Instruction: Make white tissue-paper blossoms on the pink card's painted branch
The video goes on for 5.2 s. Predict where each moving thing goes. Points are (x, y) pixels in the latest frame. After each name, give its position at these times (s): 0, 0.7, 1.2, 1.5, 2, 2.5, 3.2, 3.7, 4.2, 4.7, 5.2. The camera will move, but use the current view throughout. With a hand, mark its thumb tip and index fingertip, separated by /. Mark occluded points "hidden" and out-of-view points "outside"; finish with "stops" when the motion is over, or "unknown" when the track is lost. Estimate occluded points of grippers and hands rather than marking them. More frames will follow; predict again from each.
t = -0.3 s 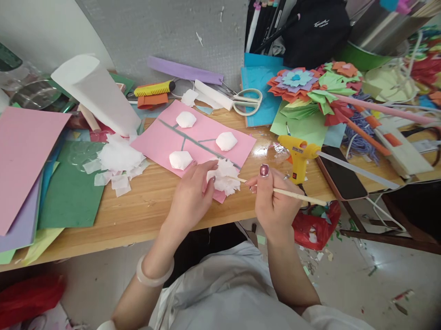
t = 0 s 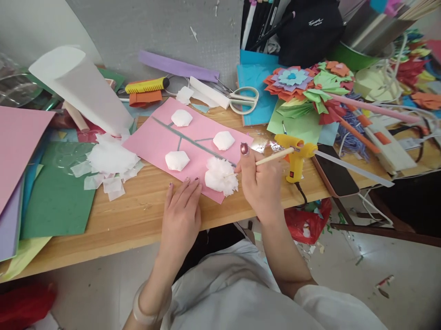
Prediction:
long wooden stick: (265, 160) (327, 200) (309, 201) (309, 200) (313, 203) (312, 203) (310, 201) (301, 203) (283, 205) (279, 202) (292, 200)
small white tissue square: hidden hidden hidden hidden hidden hidden (136, 183) (179, 185) (213, 204) (216, 202) (221, 199)
left hand: (192, 203)/(206, 185) (146, 200)/(146, 188) (103, 187)/(102, 190) (95, 187)/(85, 189) (125, 191)/(114, 180) (121, 188)/(105, 172) (127, 176)/(113, 162) (170, 185)/(160, 170) (211, 199)/(205, 180) (217, 200)/(208, 184) (219, 201)/(209, 184)
right hand: (244, 152)/(236, 172) (329, 176)/(278, 195) (323, 180)/(279, 198) (321, 180)/(279, 198) (315, 181)/(277, 200) (309, 183)/(272, 201) (308, 181)/(271, 199) (299, 184)/(266, 205) (296, 186)/(269, 213) (288, 182)/(267, 210) (304, 182)/(279, 210)

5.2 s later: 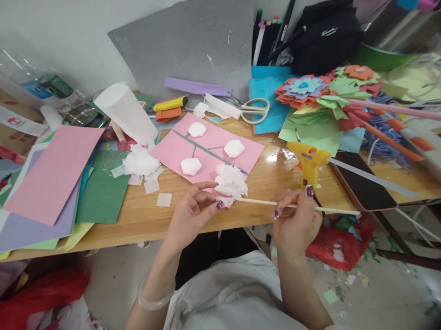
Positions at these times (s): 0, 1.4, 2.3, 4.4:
long wooden stick: (296, 206) (292, 190) (293, 193) hidden
small white tissue square: (226, 201) (240, 179) (237, 183) hidden
small white tissue square: (164, 200) (164, 200) (164, 200) (191, 207)
left hand: (224, 202)/(216, 187) (229, 181)/(229, 180) (231, 180)/(234, 181) (186, 200)/(178, 189)
right hand: (308, 188)/(284, 215) (294, 175)/(271, 189) (281, 178)/(261, 190) unknown

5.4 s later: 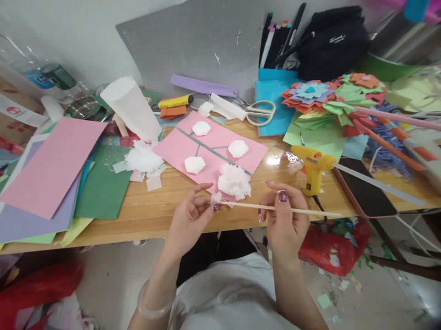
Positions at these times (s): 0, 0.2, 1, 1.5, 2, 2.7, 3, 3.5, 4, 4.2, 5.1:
long wooden stick: (279, 209) (278, 205) (291, 206) (299, 196) (312, 201) (300, 196) (294, 181) (316, 199) (295, 201) (284, 190) (290, 212)
small white tissue square: (216, 199) (218, 203) (234, 196) (254, 176) (261, 176) (251, 178) hidden hidden hidden hidden hidden
left hand: (218, 203)/(211, 187) (218, 207)/(212, 185) (230, 199)/(221, 186) (231, 185)/(233, 181) (243, 177)/(238, 158) (243, 175)/(249, 161) (216, 180)/(218, 168) (196, 196)/(204, 190) (127, 178)/(130, 173) (129, 172)/(136, 162) (162, 174)/(159, 163)
right hand: (280, 193)/(269, 188) (284, 190)/(273, 185) (293, 192)/(284, 184) (293, 183)/(294, 168) (305, 186)/(307, 173) (289, 182)/(291, 166) (279, 169)/(279, 150) (299, 175)/(300, 163) (289, 181)/(281, 171) (281, 181)/(269, 175) (285, 196)/(261, 201)

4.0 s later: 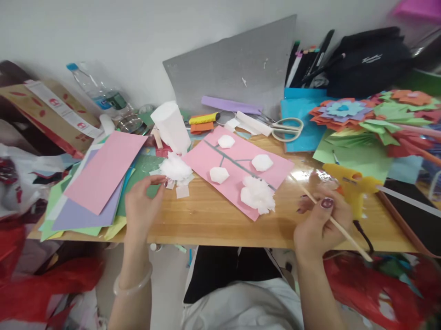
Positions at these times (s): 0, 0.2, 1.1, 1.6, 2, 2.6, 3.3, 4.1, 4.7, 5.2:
long wooden stick: (335, 223) (320, 210) (329, 234) (300, 230) (302, 230) (315, 228) (313, 229) (342, 226) (329, 216) (344, 228)
small white tissue square: hidden hidden (199, 181) (239, 213) (243, 216) (245, 213) (251, 220) (253, 208) (269, 191) (268, 194)
left hand: (164, 184)/(166, 179) (165, 179)/(170, 170) (197, 183)/(193, 173) (236, 214)/(234, 195) (238, 216)/(236, 194) (240, 219)/(236, 191) (249, 221)/(245, 195) (250, 211)/(249, 205) (258, 193)/(264, 193) (263, 192)/(264, 192)
right hand: (327, 200)/(316, 190) (317, 200)/(302, 193) (323, 217)/(294, 219) (311, 217)/(282, 234) (319, 215)/(291, 237) (331, 216)/(300, 231) (329, 211)/(305, 234) (354, 212)/(317, 225) (327, 202)/(299, 207) (337, 210)/(304, 215)

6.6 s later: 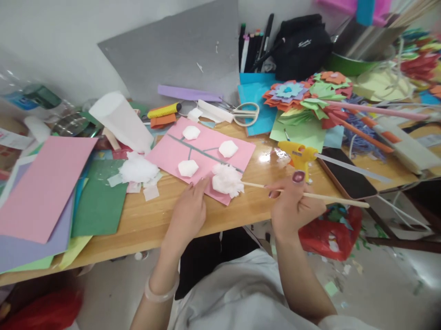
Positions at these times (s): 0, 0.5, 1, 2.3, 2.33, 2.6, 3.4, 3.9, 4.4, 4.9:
long wooden stick: (305, 194) (286, 190) (295, 203) (265, 210) (265, 211) (269, 207) (275, 207) (292, 204) (289, 190) (288, 190)
small white tissue square: (151, 192) (151, 192) (155, 195) (209, 211) (209, 211) (211, 212) (219, 209) (230, 200) (240, 176) (241, 174)
left hand: (200, 198)/(210, 178) (134, 189)/(129, 181) (150, 198)/(145, 204) (208, 212)/(200, 199) (209, 213)/(199, 199) (211, 213)/(201, 199) (220, 209)/(214, 195) (226, 207)/(216, 192) (228, 185)/(224, 171) (237, 175)/(244, 154)
right hand: (298, 176)/(267, 185) (276, 175)/(262, 175) (299, 193)/(270, 192) (281, 199)/(252, 215) (282, 199)/(252, 215) (288, 194)/(260, 214) (289, 193)/(261, 213) (308, 192)/(276, 209) (286, 180)/(263, 188) (290, 182)/(266, 187)

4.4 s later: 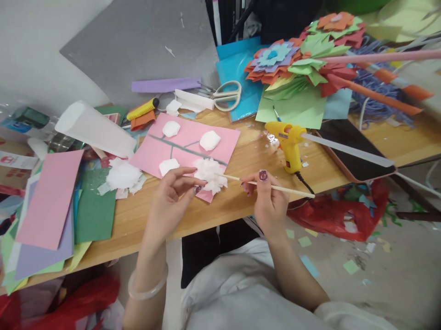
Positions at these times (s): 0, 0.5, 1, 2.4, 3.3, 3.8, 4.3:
long wooden stick: (267, 185) (266, 184) (272, 194) (271, 188) stops
left hand: (199, 186)/(195, 171) (211, 173)/(217, 148) (215, 174)/(229, 149) (180, 200)/(188, 182) (119, 186)/(113, 167) (129, 202)/(131, 181) (137, 195)/(137, 196)
right hand: (262, 174)/(241, 184) (266, 176)/(243, 183) (262, 181)/(242, 189) (269, 170)/(244, 182) (269, 167)/(250, 184) (271, 168)/(253, 185) (271, 169)/(254, 186)

